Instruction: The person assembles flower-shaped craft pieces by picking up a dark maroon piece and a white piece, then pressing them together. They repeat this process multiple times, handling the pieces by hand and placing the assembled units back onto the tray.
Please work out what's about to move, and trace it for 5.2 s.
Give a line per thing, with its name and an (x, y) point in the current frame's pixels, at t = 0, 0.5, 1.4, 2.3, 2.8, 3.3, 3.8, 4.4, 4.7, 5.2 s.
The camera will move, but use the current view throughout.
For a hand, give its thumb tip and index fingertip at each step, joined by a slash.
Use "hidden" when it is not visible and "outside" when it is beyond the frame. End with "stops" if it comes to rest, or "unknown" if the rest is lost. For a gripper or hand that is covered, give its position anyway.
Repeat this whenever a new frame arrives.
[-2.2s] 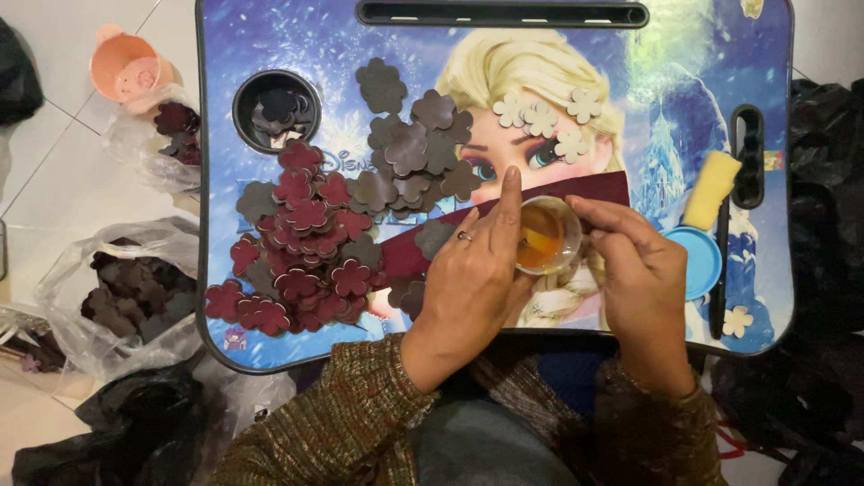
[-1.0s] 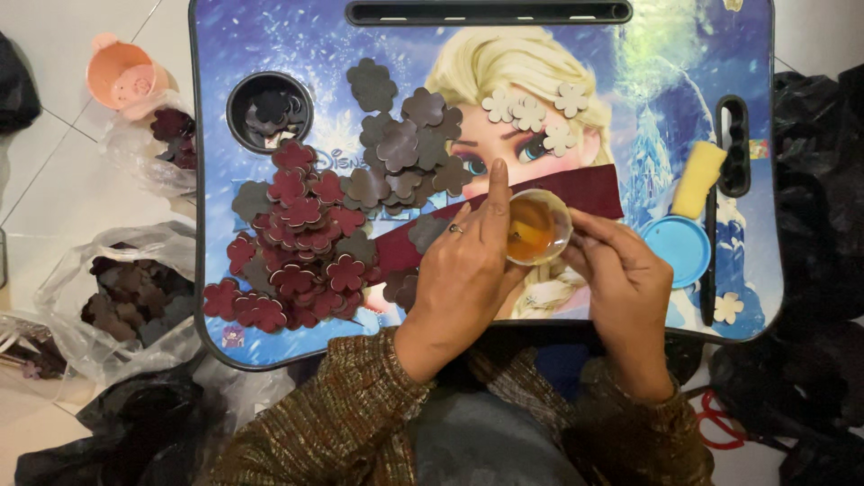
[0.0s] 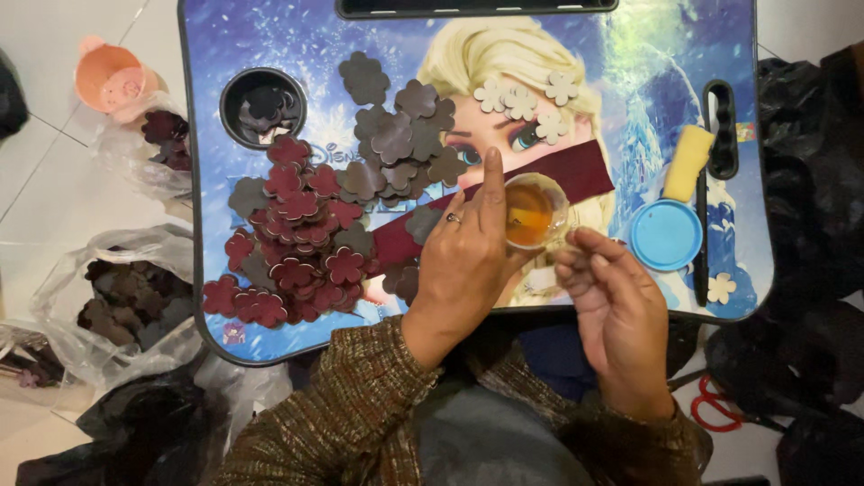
small maroon flower with white back: (560, 88) (560, 88) (560, 88) (560, 88) (572, 85) (507, 298) (471, 299) (470, 279) (478, 276) (505, 285)
left hand: (542, 247)/(488, 150) (539, 245)/(487, 154) (457, 263)/(441, 207) (449, 265)/(439, 224) (446, 258)/(439, 224) (506, 302)/(513, 270) (465, 291)/(463, 286) (461, 267)/(463, 237) (467, 264)/(470, 227) (486, 265)/(496, 227)
right hand: (602, 260)/(582, 238) (557, 282)/(552, 246) (648, 219)/(659, 171) (595, 104)/(597, 51) (568, 76)/outside (531, 289)/(574, 185) (525, 240)/(540, 195) (549, 249)/(563, 214) (537, 272)/(564, 238) (570, 312)/(564, 277)

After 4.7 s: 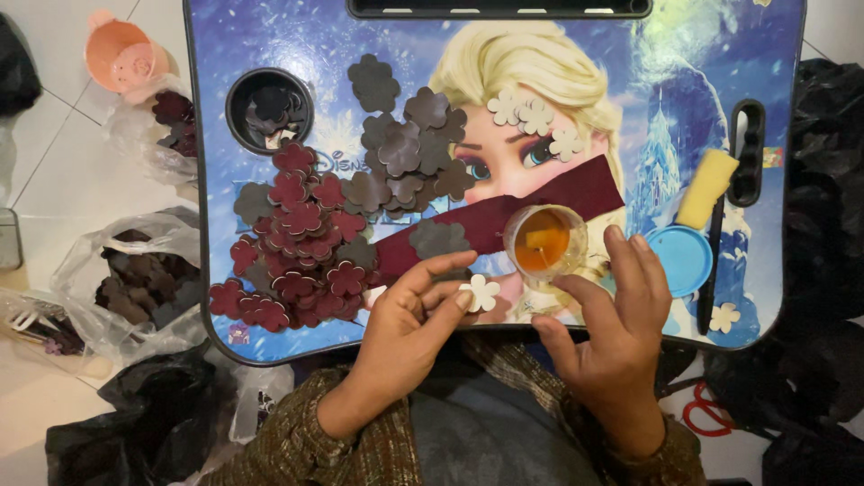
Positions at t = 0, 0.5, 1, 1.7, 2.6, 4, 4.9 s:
small maroon flower with white back: (479, 293) (505, 306) (500, 315) (490, 332) (507, 321) (498, 326) (497, 328)
bunch of dark flower pieces: hidden hidden hidden hidden (349, 196) (345, 182) (410, 246)
left hand: (465, 298)/(471, 257) (484, 303)/(497, 261) (479, 313)/(484, 249) (465, 325)/(468, 259) (398, 315)/(385, 281) (343, 184)/(330, 161) (400, 245)/(400, 222)
right hand: (534, 312)/(565, 279) (562, 365)/(558, 333) (522, 340)/(501, 325) (518, 336)/(524, 320) (532, 333)/(560, 302) (520, 338)/(546, 306) (521, 340)/(549, 306)

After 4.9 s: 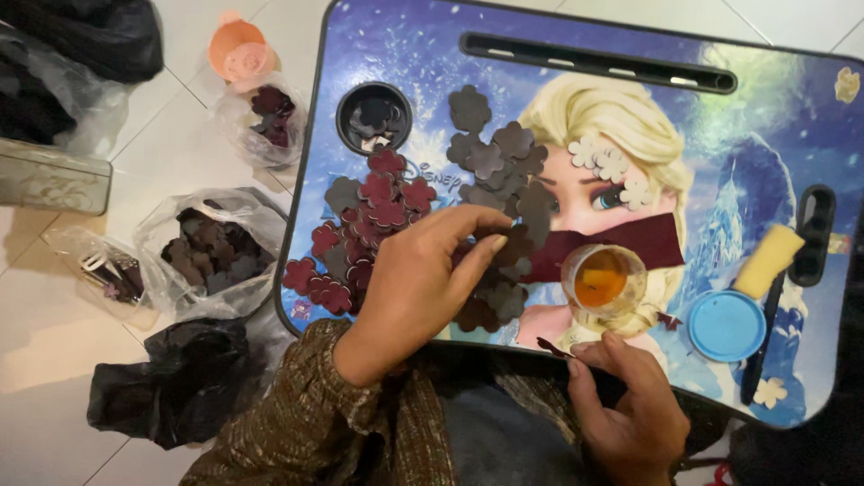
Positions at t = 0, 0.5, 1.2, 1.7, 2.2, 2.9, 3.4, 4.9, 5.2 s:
small maroon flower with white back: (555, 348) (520, 350) (507, 347) (499, 366) (515, 370) (567, 353) (547, 351) (535, 356) (536, 356)
dark brown flower piece: hidden hidden hidden hidden (489, 323) (531, 329) (536, 335) stops
bunch of dark flower pieces: (513, 251) (511, 294) (488, 310) (488, 310) (488, 310) hidden hidden hidden hidden
left hand: (498, 249)/(500, 230) (510, 323)/(506, 303) (464, 282)/(460, 275) (495, 287)/(490, 280) (449, 281)/(453, 274) (502, 322)/(517, 278) (516, 331)/(530, 281) (526, 343)/(517, 272) (527, 341)/(519, 272)
right hand: (577, 364)/(615, 333) (535, 354)/(554, 307) (528, 341)/(554, 278) (517, 360)/(544, 294) (534, 360)/(572, 290) (593, 355)/(643, 293) (572, 350)/(615, 286) (550, 356)/(587, 291) (549, 358)/(591, 290)

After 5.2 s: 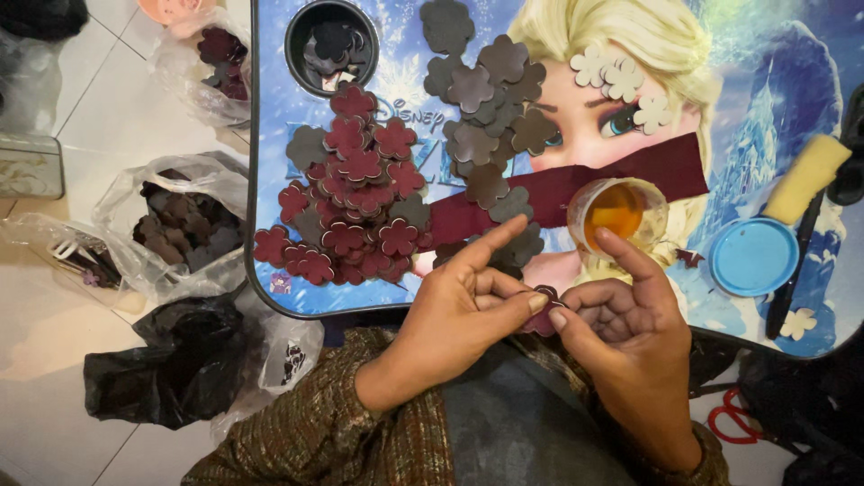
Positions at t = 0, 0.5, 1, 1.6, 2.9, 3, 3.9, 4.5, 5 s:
small maroon flower with white back: (543, 312) (549, 309) (523, 306) (342, 210) stops
small maroon flower with white back: (652, 115) (652, 115) (652, 115) (652, 115) (653, 104) (672, 106) (530, 276) (533, 258) (535, 256)
dark brown flower piece: (544, 294) (548, 301) (512, 303) hidden hidden hidden hidden hidden hidden
left hand: (532, 302)/(519, 220) (537, 325)/(517, 220) (501, 325)/(493, 231) (275, 221)/(206, 145) (535, 236)/(534, 208) (538, 252)/(540, 222) (540, 257)/(546, 249) (530, 263)/(541, 224) (533, 259)/(545, 219)
right hand: (559, 316)/(604, 234) (565, 320)/(608, 233) (540, 309)/(574, 232) (531, 298)/(570, 216) (659, 106)/(692, 22) (663, 98)/outside (605, 274)/(657, 217) (605, 272)/(656, 220) (591, 311)/(638, 259)

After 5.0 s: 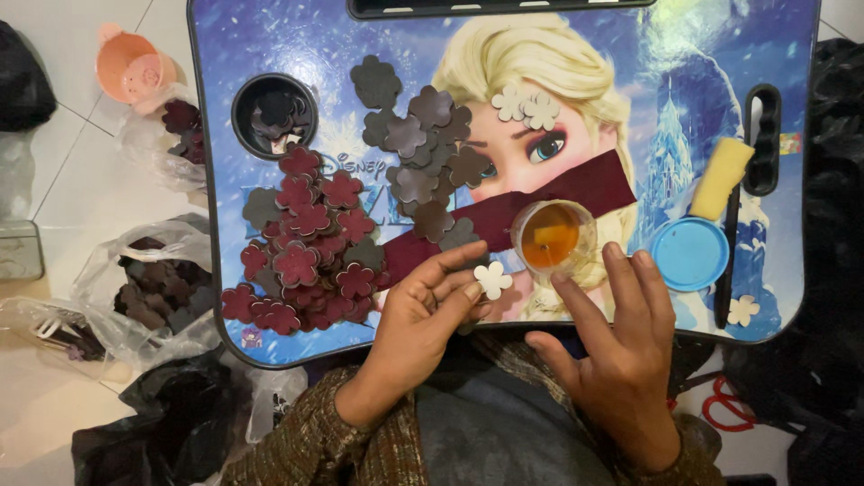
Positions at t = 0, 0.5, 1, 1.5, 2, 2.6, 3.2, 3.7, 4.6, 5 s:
small maroon flower with white back: (491, 279) (508, 299) (508, 304) (505, 305) (499, 308) (502, 323) (545, 323) (537, 322) (529, 329) (474, 348)
bunch of dark flower pieces: hidden hidden hidden hidden hidden (394, 139) (394, 139) (401, 152) (429, 237) (446, 297)
left hand: (473, 289)/(481, 249) (486, 308)/(497, 258) (485, 305)/(489, 250) (479, 302)/(480, 248) (480, 305)/(480, 251) (486, 310)/(498, 258) (384, 182)/(377, 171) (391, 146)/(383, 136) (401, 234)/(388, 219) (434, 306)/(431, 283)
right hand: (530, 331)/(562, 278) (540, 338)/(522, 308) (537, 335)/(506, 307) (548, 335)/(522, 313) (537, 323)/(506, 299) (522, 321)/(535, 305) (566, 335)/(592, 316) (557, 335)/(580, 307) (550, 341)/(565, 311) (495, 343)/(507, 295)

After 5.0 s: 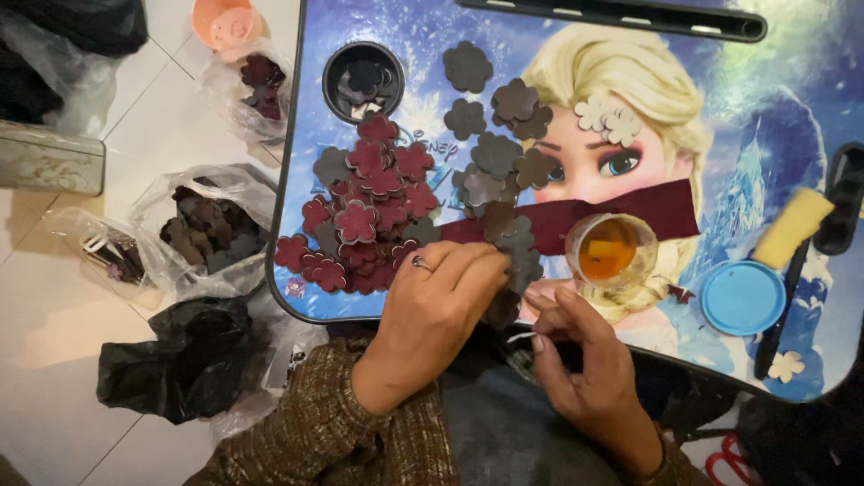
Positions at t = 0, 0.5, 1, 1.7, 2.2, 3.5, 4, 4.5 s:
small maroon flower with white back: (521, 337) (509, 318) (509, 318) (560, 318) (557, 334) (529, 308) (537, 321) (540, 325)
dark brown flower piece: hidden hidden hidden (505, 287) (541, 319) (527, 295) (537, 305) (540, 311)
bunch of dark flower pieces: (510, 281) (509, 274) (511, 267) (495, 258) hidden hidden hidden hidden
left hand: (495, 287)/(501, 263) (500, 295)/(496, 270) (487, 285)/(495, 267) (492, 286)/(479, 226) (523, 308)/(530, 252) (516, 307)/(496, 232) (528, 320)/(510, 239) (531, 323)/(516, 245)
right hand: (540, 338)/(569, 291) (526, 325)/(549, 266) (524, 324)/(546, 265) (580, 328)/(646, 255) (577, 335)/(638, 257) (576, 319)/(636, 256) (555, 330)/(601, 254) (557, 332)/(604, 253)

